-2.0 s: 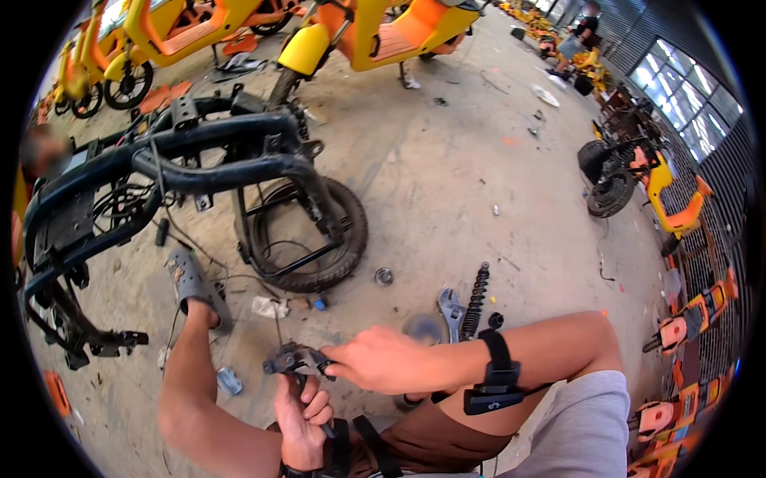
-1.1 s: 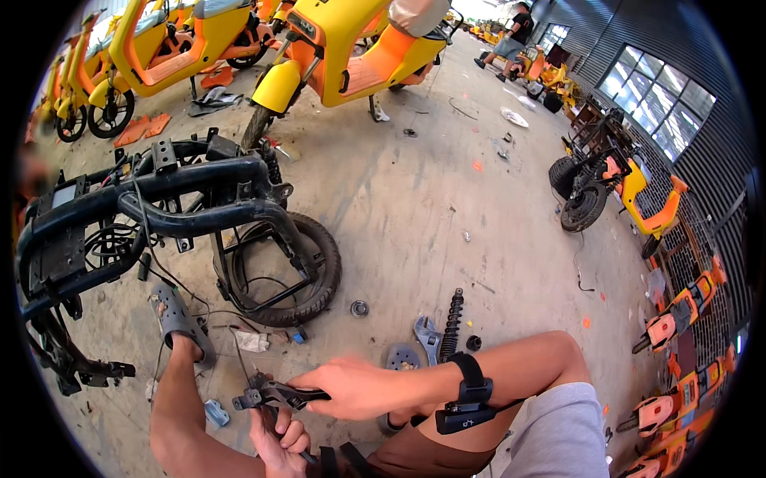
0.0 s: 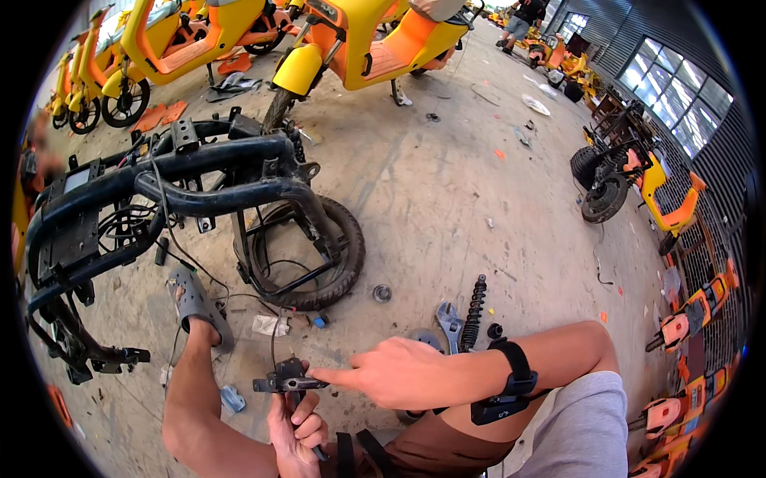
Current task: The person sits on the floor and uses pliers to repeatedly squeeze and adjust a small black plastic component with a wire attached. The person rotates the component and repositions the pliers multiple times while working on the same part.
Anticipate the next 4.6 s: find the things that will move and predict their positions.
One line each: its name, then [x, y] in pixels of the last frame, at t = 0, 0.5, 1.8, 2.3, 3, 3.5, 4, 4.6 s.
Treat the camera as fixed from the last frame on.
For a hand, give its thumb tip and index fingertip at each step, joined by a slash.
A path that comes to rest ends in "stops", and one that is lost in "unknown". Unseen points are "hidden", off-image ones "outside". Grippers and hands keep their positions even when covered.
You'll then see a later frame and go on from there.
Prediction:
black brake lever assembly with wire: [286, 378] [303, 385] [286, 369] [299, 335] [311, 346] [312, 348] [295, 356] [297, 348]
black-handled adjustable wrench: [311, 384] [359, 382] [352, 384] [361, 358] [367, 370] [370, 369] [348, 375] [355, 361]
left hand: [274, 388]/[299, 376] [286, 390]/[319, 372] [278, 375]/[296, 389] [285, 338]/[303, 359] [291, 351]/[324, 336] [295, 355]/[323, 339] [279, 362]/[305, 344] [284, 357]/[306, 345]
right hand: [367, 389]/[320, 370] [392, 388]/[336, 380] [357, 387]/[348, 397] [375, 372]/[352, 360] [379, 379]/[360, 369] [383, 381]/[365, 370] [360, 384]/[337, 370] [365, 369]/[347, 356]

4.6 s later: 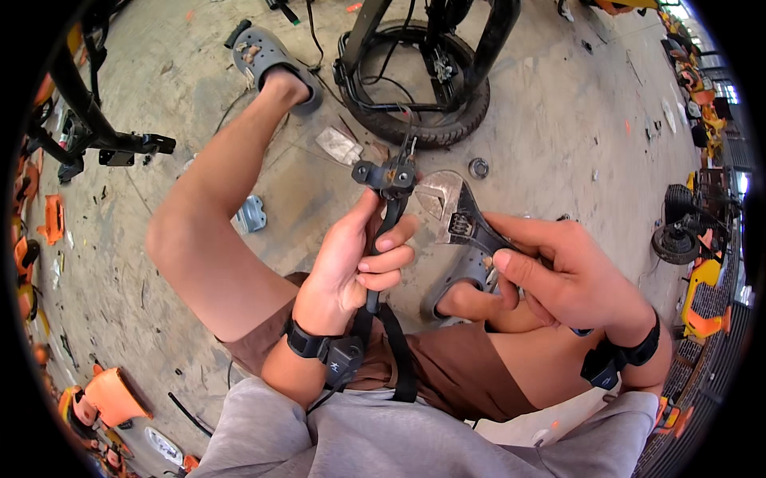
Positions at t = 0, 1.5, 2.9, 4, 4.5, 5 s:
black brake lever assembly with wire: [394, 182] [391, 186] [385, 191] [395, 194] [400, 196] [392, 198]
black-handled adjustable wrench: [487, 239] [473, 247] [460, 246] [487, 244] [486, 244] [474, 248]
right hand: [502, 259]/[474, 225] [491, 265]/[458, 236] [480, 278]/[464, 220] [503, 255]/[475, 229] [503, 251]/[473, 226] [491, 259]/[467, 241]

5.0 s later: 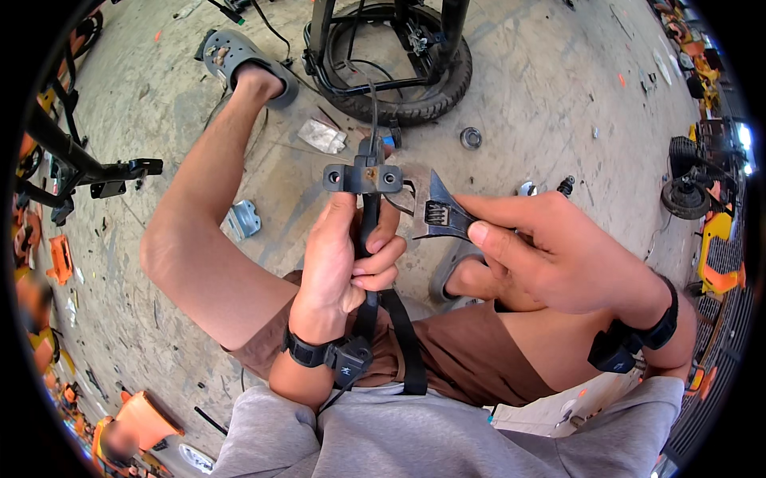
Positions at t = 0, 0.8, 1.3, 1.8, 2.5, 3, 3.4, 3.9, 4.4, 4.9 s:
black brake lever assembly with wire: [369, 180] [360, 179] [357, 176] [361, 172] [371, 176] [377, 181] [371, 178] [316, 208] [321, 215] [326, 194]
black-handled adjustable wrench: [462, 223] [453, 221] [445, 222] [435, 213] [427, 203] [488, 194] [483, 206] [441, 248] [421, 263] [430, 233]
left hand: [336, 177]/[384, 155] [329, 171]/[383, 155] [331, 175]/[379, 158] [336, 176]/[386, 164] [348, 180]/[403, 173] [351, 189]/[394, 185] [341, 179]/[397, 167] [256, 196]/[326, 143] [258, 205]/[338, 158] [260, 174]/[335, 151]
right hand: [481, 235]/[454, 217] [475, 230]/[444, 219] [469, 238]/[470, 240] [469, 243]/[450, 199] [498, 252]/[452, 187] [492, 260]/[457, 182] [496, 242]/[477, 186] [463, 259]/[469, 271] [439, 274]/[444, 283] [442, 244]/[449, 261]

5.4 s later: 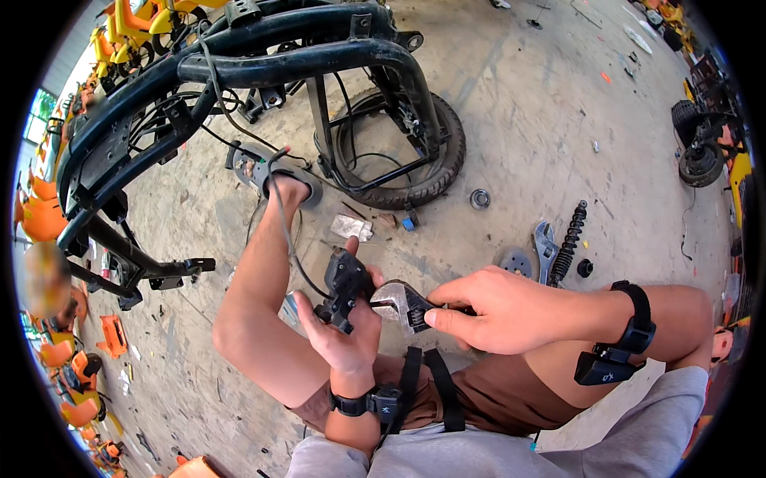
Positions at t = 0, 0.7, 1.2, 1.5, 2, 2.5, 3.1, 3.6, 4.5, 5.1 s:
black brake lever assembly with wire: [345, 287] [352, 304] [356, 302] [363, 298] [365, 303] [343, 311] [357, 312] [355, 313] [359, 303] [357, 314]
black-handled adjustable wrench: [427, 312] [427, 319] [425, 320] [423, 317] [415, 323] [440, 308] [435, 320] [432, 325] [417, 326] [425, 326]
left hand: [298, 293]/[344, 243] [330, 316]/[341, 257] [340, 317]/[347, 257] [344, 308]/[352, 257] [336, 311]/[369, 262] [320, 325]/[337, 263] [341, 329]/[344, 267] [344, 330]/[341, 269] [338, 320]/[353, 263] [352, 339]/[348, 270]
right hand: [432, 319]/[443, 322] [433, 331]/[441, 324] [431, 333]/[442, 328] [436, 332]/[451, 329] [466, 335]/[429, 305] [456, 322]/[436, 299] [446, 323]/[449, 324] [441, 330]/[448, 333] [437, 344]/[422, 305] [439, 342]/[442, 321]

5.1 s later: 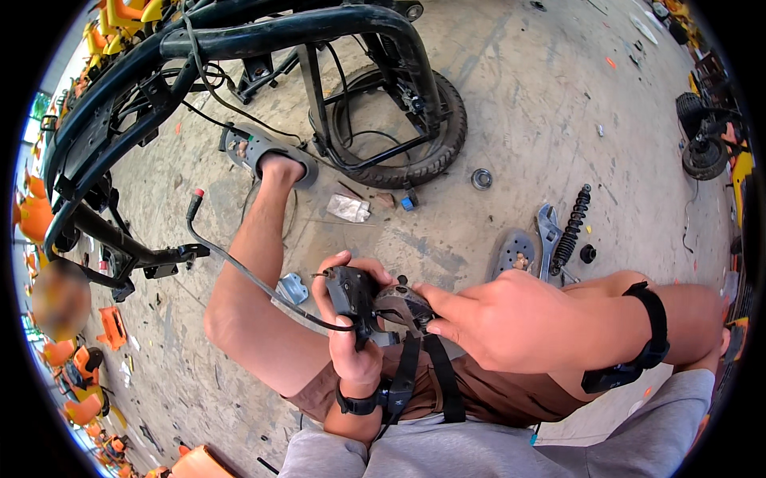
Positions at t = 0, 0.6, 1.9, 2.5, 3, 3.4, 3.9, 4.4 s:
black brake lever assembly with wire: [352, 301] [352, 308] [358, 297] [355, 302] [366, 289] [362, 304] [355, 312] [355, 308]
left hand: [346, 330]/[342, 253] [334, 335]/[335, 255] [344, 317]/[351, 248] [351, 326]/[343, 251] [343, 305]/[358, 244] [350, 329]/[353, 254] [354, 341]/[339, 262] [341, 331]/[345, 259]
right hand: [441, 332]/[443, 309] [445, 335]/[448, 320] [448, 336]/[446, 308] [448, 339]/[436, 300] [451, 333]/[434, 289] [447, 325]/[470, 332] [445, 337]/[464, 337] [439, 346]/[434, 302]

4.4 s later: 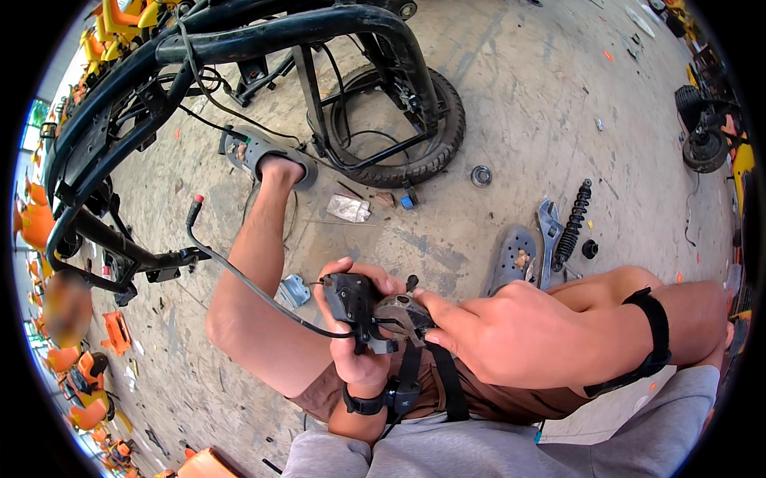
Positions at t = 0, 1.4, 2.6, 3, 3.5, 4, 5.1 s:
black brake lever assembly with wire: [353, 307] [352, 309] [345, 322] [340, 314] [339, 291] [336, 292] [325, 294]
black-handled adjustable wrench: [421, 323] [433, 314] [419, 331] [408, 328] [426, 301] [440, 280] [528, 328]
left hand: [339, 330]/[343, 258] [337, 332]/[341, 256] [345, 354]/[325, 270] [327, 342]/[329, 266] [305, 300]/[337, 243] [303, 306]/[335, 241] [281, 318]/[292, 216]
right hand: [439, 344]/[432, 300] [444, 318]/[460, 318] [435, 347]/[422, 313] [435, 354]/[421, 299] [443, 318]/[425, 279] [430, 300]/[453, 293] [526, 329]/[485, 344]

